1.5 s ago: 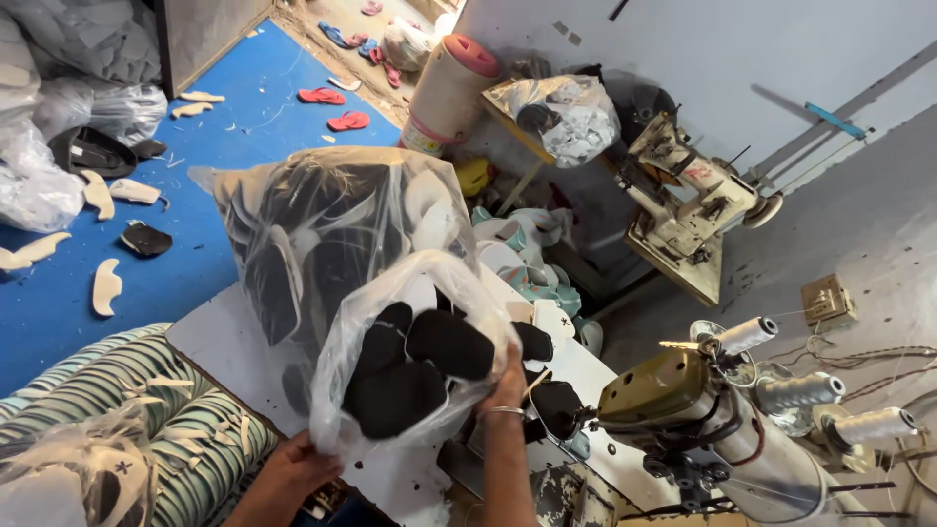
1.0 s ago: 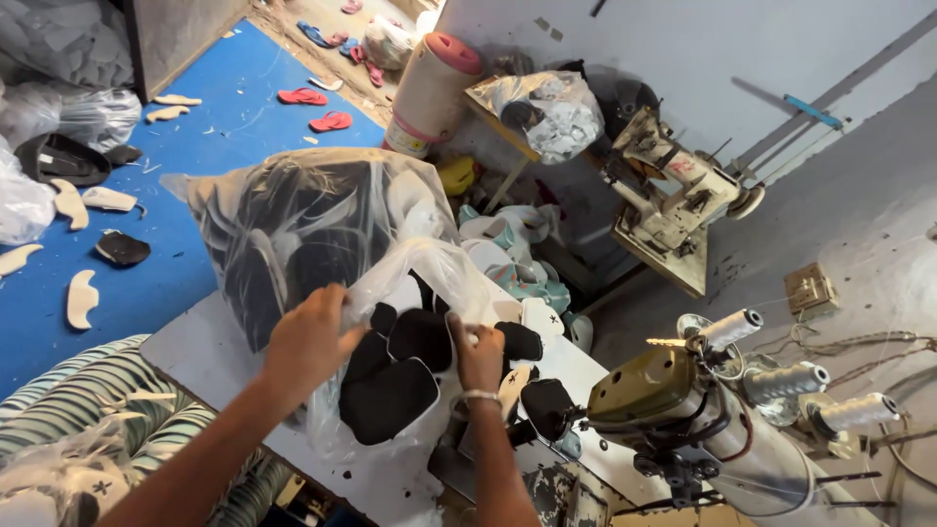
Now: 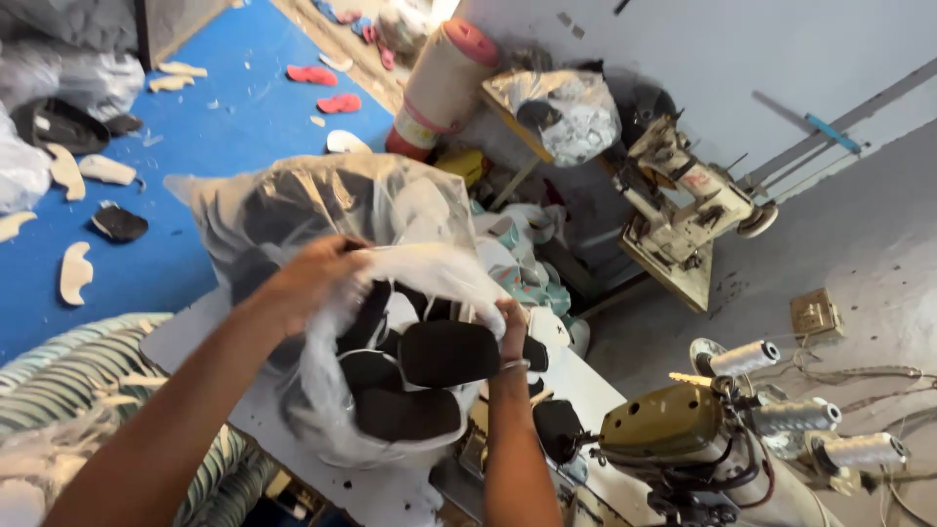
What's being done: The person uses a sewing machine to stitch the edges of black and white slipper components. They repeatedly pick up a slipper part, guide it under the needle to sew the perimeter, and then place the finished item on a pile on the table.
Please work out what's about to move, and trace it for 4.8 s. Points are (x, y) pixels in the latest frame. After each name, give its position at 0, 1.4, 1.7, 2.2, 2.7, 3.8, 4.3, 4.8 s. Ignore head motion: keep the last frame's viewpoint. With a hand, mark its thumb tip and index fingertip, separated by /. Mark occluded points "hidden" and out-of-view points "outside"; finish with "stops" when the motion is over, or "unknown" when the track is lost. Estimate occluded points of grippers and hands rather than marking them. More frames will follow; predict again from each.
clear plastic bag of slipper parts: (348, 300) (368, 259) stops
black and white slipper part: (407, 414) (446, 412) outside outside outside (526, 456) (531, 439) (538, 421)
left hand: (360, 257)/(364, 252) (443, 442)/(426, 394) outside/(465, 494) outside outside (572, 504)/(583, 452) (576, 486)/(591, 435) (587, 468)/(593, 420)
right hand: (498, 306)/(493, 310) outside outside outside outside (570, 496)/(586, 506) (572, 492)/(583, 500) (587, 476)/(596, 502)

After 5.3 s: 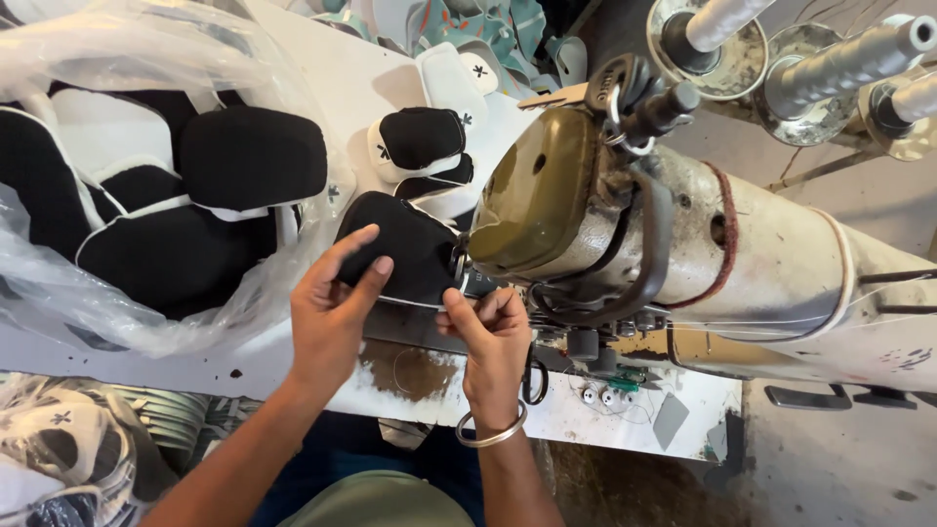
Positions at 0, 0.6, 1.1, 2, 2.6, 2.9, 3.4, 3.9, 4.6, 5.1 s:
black and white slipper part: (395, 252) (410, 279) (408, 257) (429, 205) stops
black and white slipper part: (253, 157) (253, 157) (253, 157) (253, 157) (390, 382) (398, 420) (396, 399) (390, 384) (406, 389) (424, 314)
left hand: (384, 269)/(374, 233) (429, 331)/(429, 299) (439, 309)/(434, 269) (279, 202)/(223, 138) (348, 445)/(368, 427) (366, 484)/(386, 464) (368, 396)/(390, 371) (359, 403)/(377, 380) (411, 440)/(429, 394) (453, 356)/(438, 286)
right hand: (456, 297)/(485, 319) (462, 293)/(488, 309) (462, 301)/(482, 312) (715, 354)/(749, 344) (466, 377)/(421, 353) (417, 399)/(405, 366) (415, 406)/(412, 380) (392, 438)/(399, 415) (457, 384)/(454, 366) (467, 286)/(483, 300)

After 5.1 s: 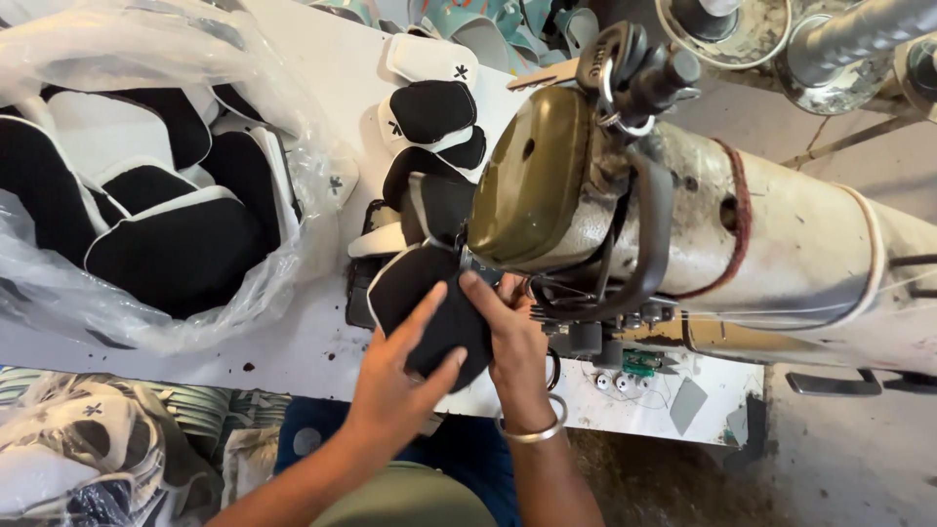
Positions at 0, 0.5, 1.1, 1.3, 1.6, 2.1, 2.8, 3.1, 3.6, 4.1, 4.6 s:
black and white slipper part: (430, 315) (421, 268) (418, 231) (413, 228) (391, 240) (387, 265) (411, 274) (416, 259) (423, 222) stops
black and white slipper part: (176, 256) (176, 256) (176, 256) (176, 256) (176, 256) (176, 256) (176, 256) (176, 256) (176, 256) (176, 264) (336, 456)
left hand: (460, 358)/(442, 288) (419, 317)/(439, 246) (417, 272)/(443, 205) (424, 270)/(430, 201) (415, 285)/(391, 232) (381, 295)/(367, 255) (434, 333)/(430, 302) (443, 317)/(438, 281) (436, 259)/(442, 234) (176, 278)/(100, 226) (291, 432)/(286, 371)
right hand: (473, 285)/(489, 299) (457, 307)/(486, 311) (461, 285)/(490, 307) (471, 275)/(494, 303) (457, 287)/(491, 302) (469, 275)/(495, 301) (469, 287)/(498, 309) (471, 288)/(497, 312) (779, 358)/(822, 392) (716, 379)/(743, 390) (405, 442)/(388, 391)

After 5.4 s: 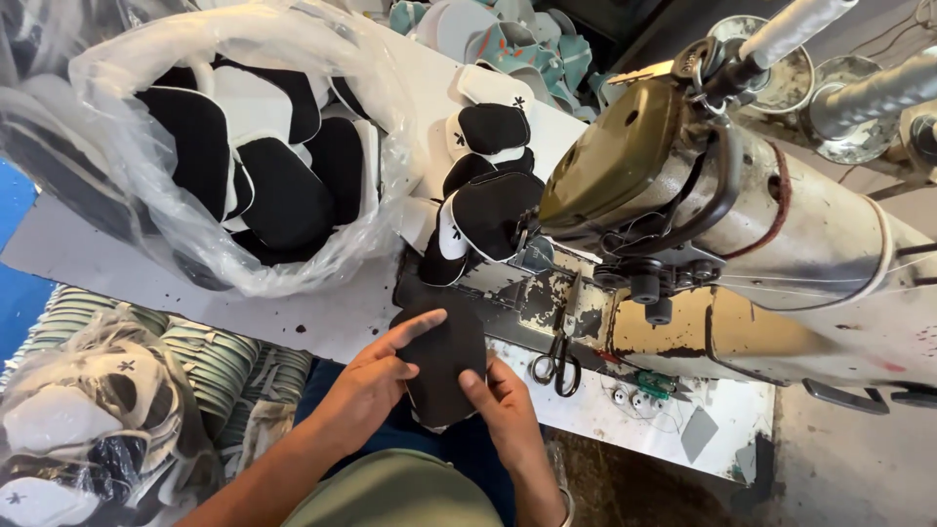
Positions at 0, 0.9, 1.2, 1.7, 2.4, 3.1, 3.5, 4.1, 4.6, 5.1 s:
black and white slipper part: (442, 362) (443, 352) (441, 349) (446, 354) (481, 306) (471, 263) (481, 240) (454, 212) (450, 244) (465, 259)
left hand: (410, 372)/(443, 321) (426, 390)/(452, 339) (424, 382)/(446, 340) (451, 398)/(465, 351) (500, 351)/(500, 285) (479, 304)/(496, 242) (474, 272)/(513, 213) (483, 270)/(481, 201) (455, 256)/(446, 221) (480, 306)/(476, 277)
right hand: (473, 370)/(460, 367) (455, 422)/(487, 357) (445, 413)/(451, 396) (481, 396)/(502, 350) (518, 277)/(531, 279) (502, 293)/(528, 294) (506, 288)/(522, 293) (508, 268)/(531, 285) (515, 264)/(532, 286) (514, 273)/(537, 290)

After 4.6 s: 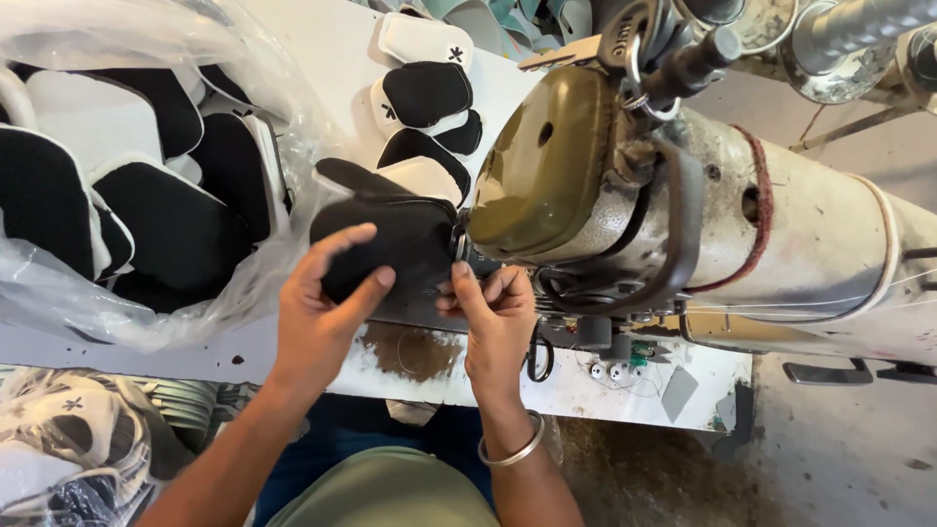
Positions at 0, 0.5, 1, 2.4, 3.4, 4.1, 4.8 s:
black and white slipper part: (384, 259) (406, 270) (416, 247) (429, 201) stops
black and white slipper part: (42, 198) (42, 198) (42, 198) (162, 332) (361, 359) (362, 358) (376, 372)
left hand: (387, 277)/(372, 235) (431, 323)/(422, 289) (444, 295)/(434, 252) (156, 321)/(120, 321) (338, 379)/(357, 339) (373, 404)/(360, 341) (395, 429)/(397, 376)
right hand: (465, 271)/(488, 293) (466, 280)/(495, 296) (469, 283)/(496, 300) (378, 418)/(390, 365) (396, 413)/(408, 374) (408, 397)/(407, 389) (417, 416)/(416, 376)

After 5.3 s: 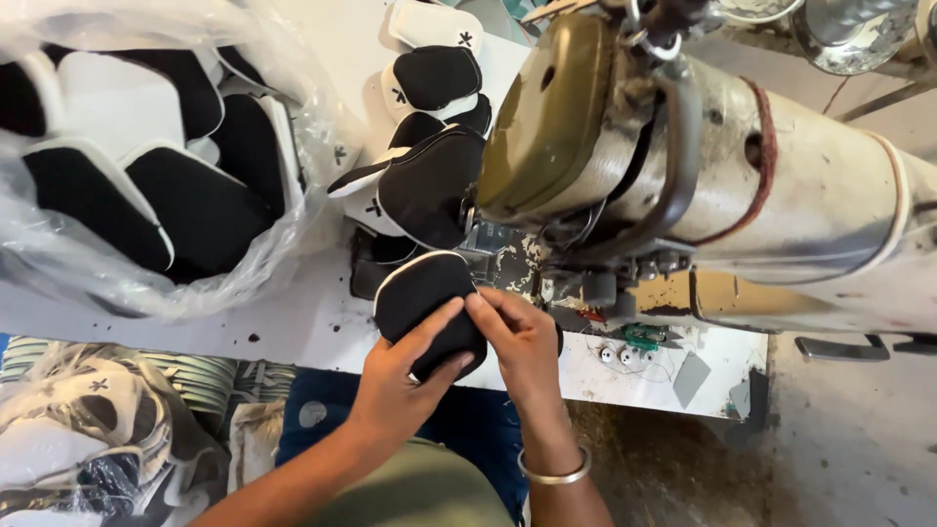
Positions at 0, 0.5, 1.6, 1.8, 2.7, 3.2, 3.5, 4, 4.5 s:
black and white slipper part: (429, 315) (427, 236) (405, 176) (394, 209) (420, 226) (433, 184) (441, 173) (412, 182) (412, 182)
left hand: (473, 365)/(463, 306) (455, 279)/(446, 210) (456, 237)/(433, 162) (433, 255)/(406, 203) (444, 285)/(438, 249) (456, 232)/(452, 198) (448, 220)/(452, 189) (175, 210)/(141, 133) (140, 244)/(133, 245)
right hand: (474, 301)/(470, 289) (468, 268)/(492, 262) (479, 245)/(497, 263) (471, 249)/(502, 263) (471, 251)/(500, 267) (609, 287)/(637, 293) (729, 319)/(765, 341) (551, 314)/(574, 312) (389, 397)/(397, 359)

